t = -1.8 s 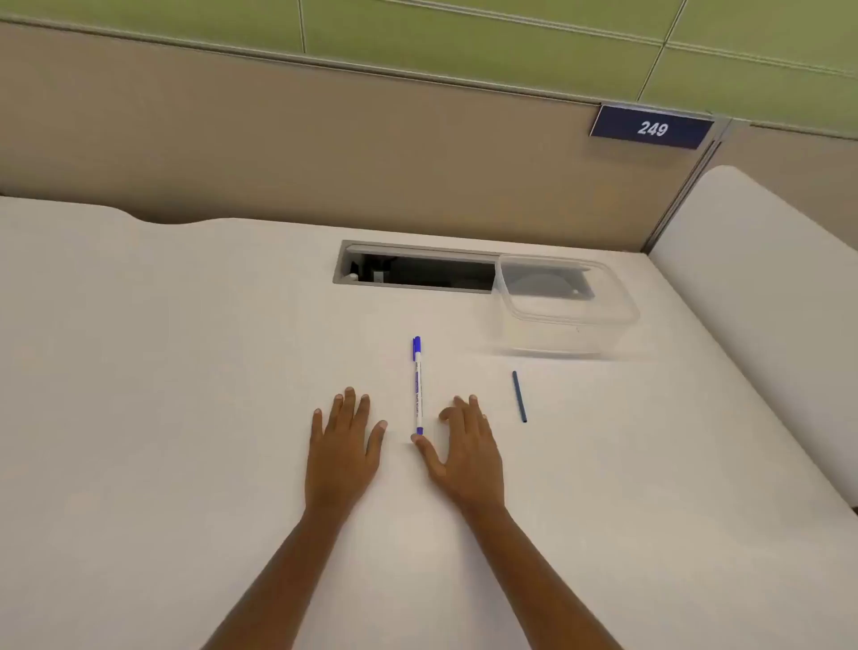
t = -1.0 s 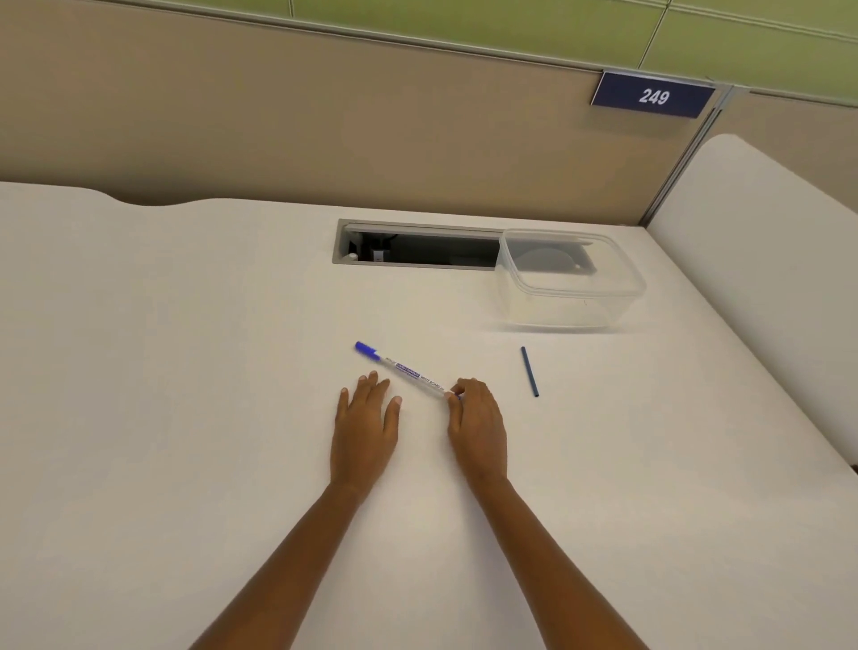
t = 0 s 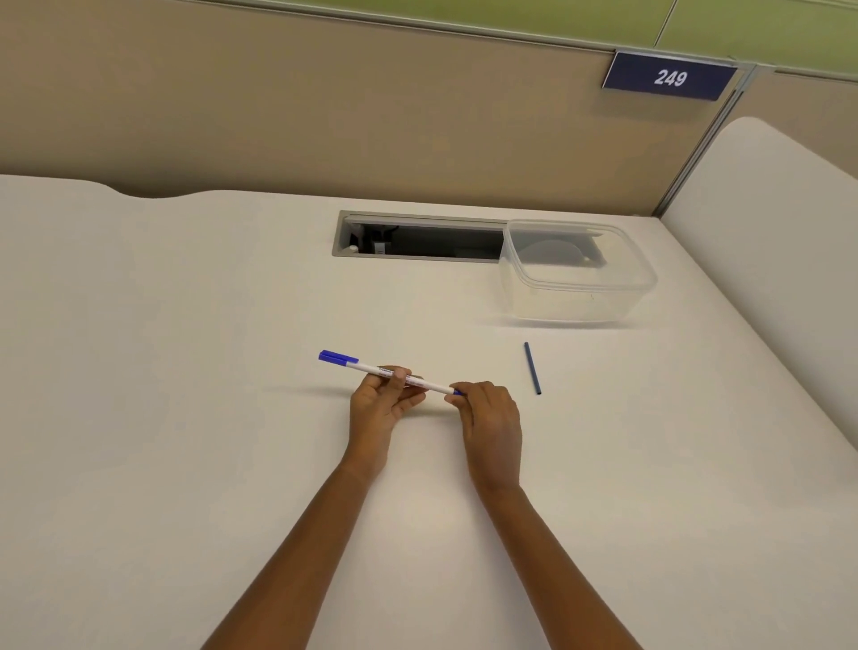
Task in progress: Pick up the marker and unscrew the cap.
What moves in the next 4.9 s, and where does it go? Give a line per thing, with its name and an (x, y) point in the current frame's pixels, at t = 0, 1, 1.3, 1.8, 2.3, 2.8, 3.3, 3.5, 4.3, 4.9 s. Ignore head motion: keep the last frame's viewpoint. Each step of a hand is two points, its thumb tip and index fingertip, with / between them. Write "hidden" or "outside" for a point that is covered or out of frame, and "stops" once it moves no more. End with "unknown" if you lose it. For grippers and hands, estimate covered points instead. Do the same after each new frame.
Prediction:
white marker with blue cap: (391, 374) (377, 308) (371, 287) (366, 276) (361, 270) (358, 273) (358, 273) (364, 274) stops
short blue end plug: (459, 393) (461, 342) (462, 321) hidden hidden hidden hidden (471, 311) hidden hidden
left hand: (400, 371)/(408, 372) (394, 306)/(403, 307) (384, 283)/(395, 279) (382, 272)/(396, 271) stops
right hand: (456, 390)/(454, 391) (456, 331)/(444, 363) (451, 330)/(463, 322) (462, 304)/(456, 332) (461, 296)/(449, 308) (457, 300)/(456, 328) (456, 297)/(450, 324) (461, 314)/(474, 313) (471, 291)/(463, 325) (467, 290)/(472, 349)

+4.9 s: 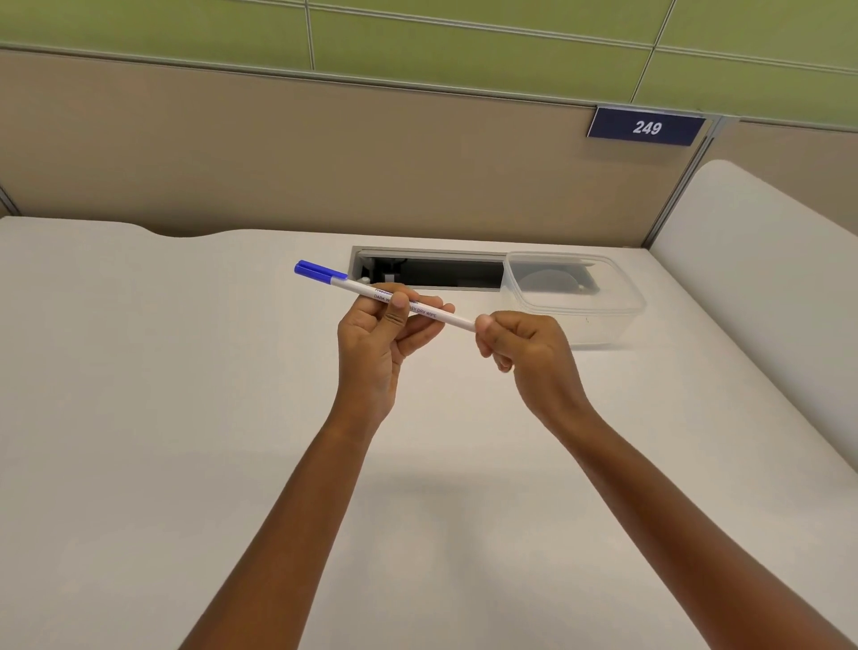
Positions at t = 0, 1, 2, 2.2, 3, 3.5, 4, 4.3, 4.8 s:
right hand: (475, 309)/(481, 356) (480, 310)/(477, 354) (485, 315)/(474, 347) (487, 303)/(504, 341) (484, 313)/(489, 362) (482, 328)/(479, 323) (485, 317)/(486, 313) (488, 322)/(477, 343) (481, 309)/(471, 351)

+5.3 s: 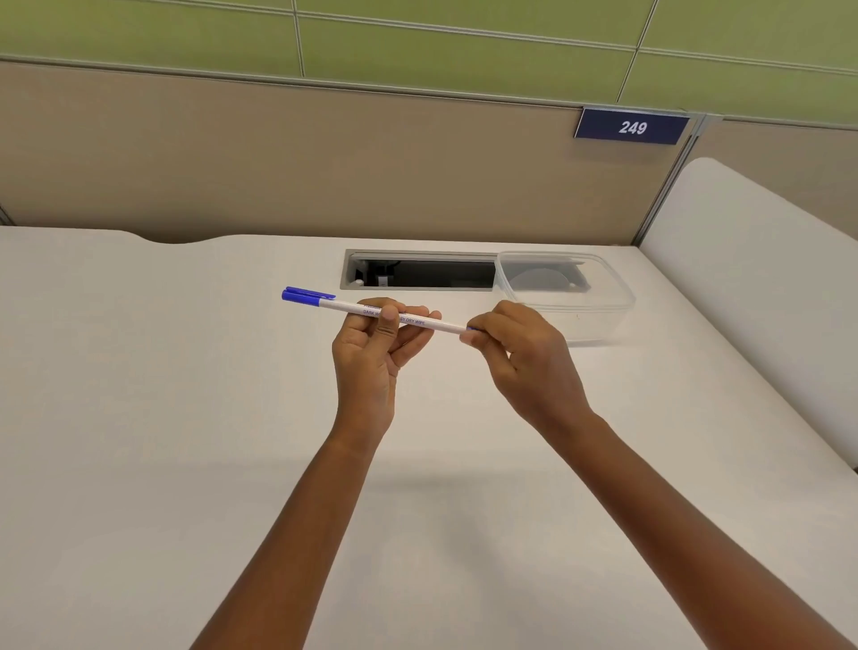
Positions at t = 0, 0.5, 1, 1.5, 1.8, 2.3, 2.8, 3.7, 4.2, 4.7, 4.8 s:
right hand: (468, 327)/(467, 337) (472, 307)/(465, 360) (468, 322)/(462, 352) (465, 333)/(469, 332) (472, 326)/(473, 330) (478, 312)/(483, 355) (478, 329)/(478, 340) (476, 320)/(484, 360) (469, 335)/(469, 337) (475, 316)/(462, 371) (467, 325)/(456, 350)

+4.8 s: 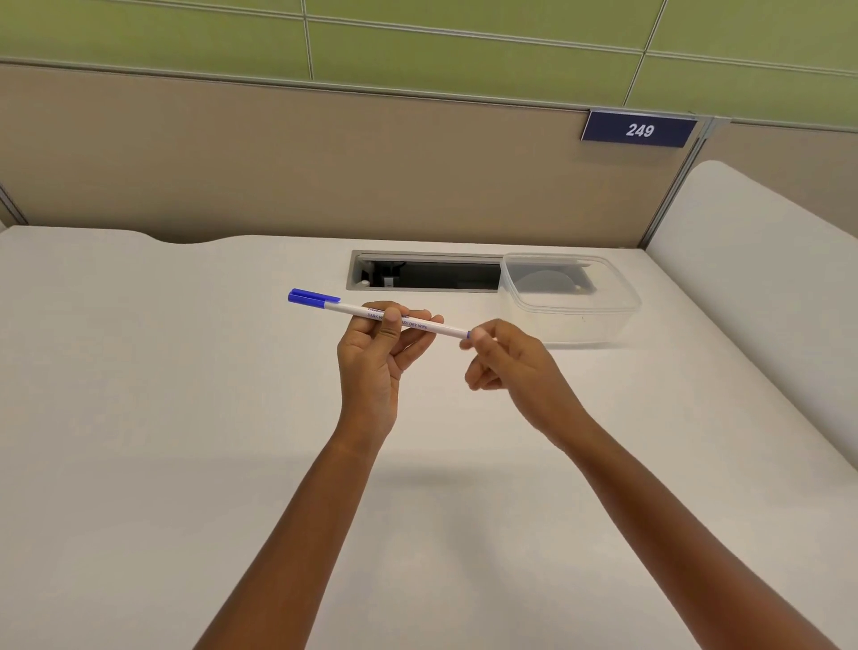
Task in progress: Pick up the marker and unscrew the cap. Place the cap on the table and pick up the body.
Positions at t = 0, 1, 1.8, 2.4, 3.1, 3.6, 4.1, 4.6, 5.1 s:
white marker with blue cap: (385, 315) (390, 324) (390, 320) (391, 321) (379, 330) (364, 334) (361, 343) (360, 359) (364, 370)
short blue end plug: (471, 335) hidden (482, 339) (478, 338) (473, 338) (469, 328) (465, 342) (495, 373) (495, 399)
left hand: (396, 309)/(408, 306) (401, 314)/(413, 311) (401, 311)/(413, 309) (402, 313)/(415, 308) (430, 332)/(438, 323) (418, 330)/(428, 318) (414, 338)/(422, 327) (409, 351)/(416, 345) (412, 365)/(418, 358)
right hand: (473, 326)/(461, 350) (485, 331)/(475, 341) (475, 339)/(472, 346) (472, 331)/(472, 334) (468, 337)/(464, 335) (491, 306)/(487, 354) (483, 329)/(471, 352) (510, 380)/(503, 382) (507, 415)/(507, 411)

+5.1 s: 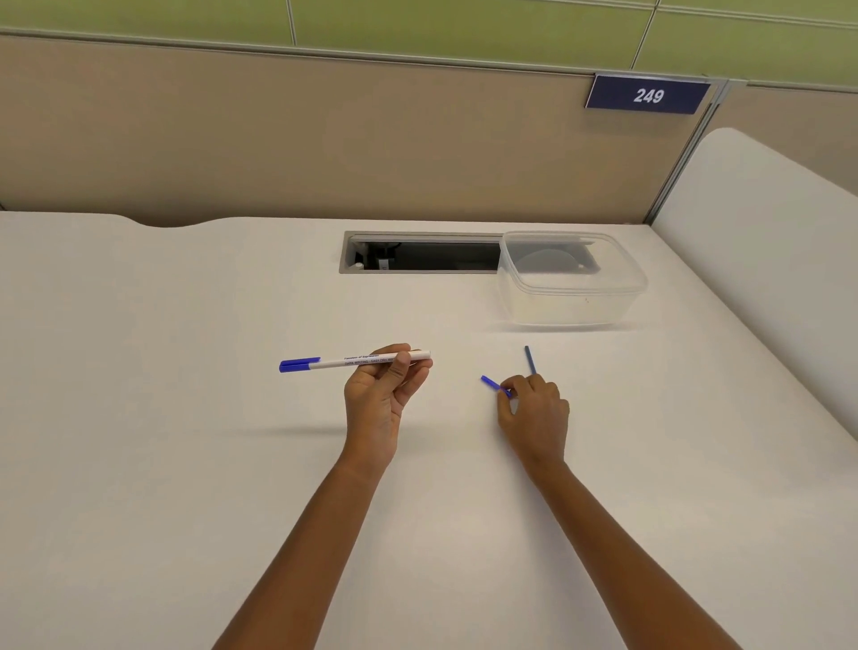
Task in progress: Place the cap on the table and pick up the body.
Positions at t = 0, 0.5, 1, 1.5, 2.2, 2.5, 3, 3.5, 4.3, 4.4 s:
white marker with blue cap: (355, 360) (363, 358) (429, 354) (450, 345) (450, 342) (443, 366) (448, 363) (477, 301) (426, 381) (423, 383)
thin dark blue ink refill: hidden hidden hidden hidden hidden hidden hidden (438, 385) (454, 369) (454, 369)
left hand: (406, 354)/(412, 347) (409, 356)/(418, 353) (449, 380)/(464, 386) (436, 385)/(439, 399) (395, 396)/(382, 372) stops
right hand: (507, 402)/(508, 398) (502, 390)/(504, 385) (445, 350)/(437, 367) (445, 356)/(447, 360) (454, 341)/(454, 344) (441, 379)/(443, 378) (447, 378)/(449, 383) (459, 315)/(461, 320) (424, 397)/(432, 392) (423, 396)/(429, 393)

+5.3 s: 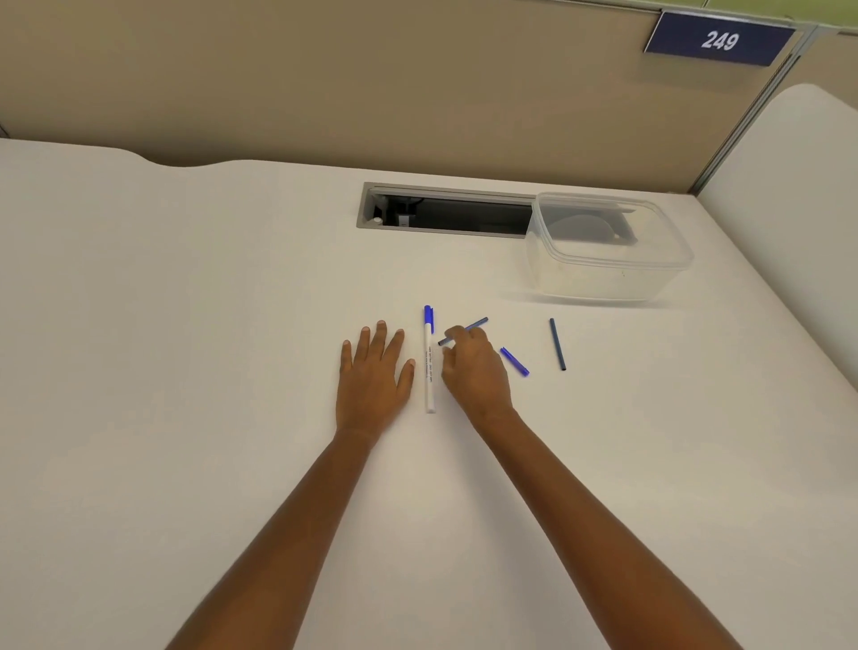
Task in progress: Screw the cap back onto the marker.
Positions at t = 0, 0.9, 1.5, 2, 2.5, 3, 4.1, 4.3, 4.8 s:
white marker with blue cap: (429, 359) (429, 359) (429, 359) (429, 359) (429, 359) (429, 359) (450, 342) (445, 330) (409, 333)
thin dark blue ink refill: (464, 331) (450, 334) (566, 239) (587, 256) (575, 280) hidden (580, 273) stops
left hand: (409, 360)/(396, 332) (406, 351)/(393, 335) (458, 317)/(441, 286) (495, 318)/(481, 291) (499, 323)/(480, 312) (488, 320)/(490, 294) (411, 358)/(410, 352) (416, 337)/(431, 343) (409, 336)/(416, 332)
right hand: (451, 346)/(450, 334) (468, 339)/(462, 334) (586, 241)/(584, 240) (598, 256)/(602, 254) (584, 269)/(588, 263) (572, 249)/(563, 249) (447, 361)/(441, 351) (442, 355)/(436, 346) (530, 333)/(521, 327)

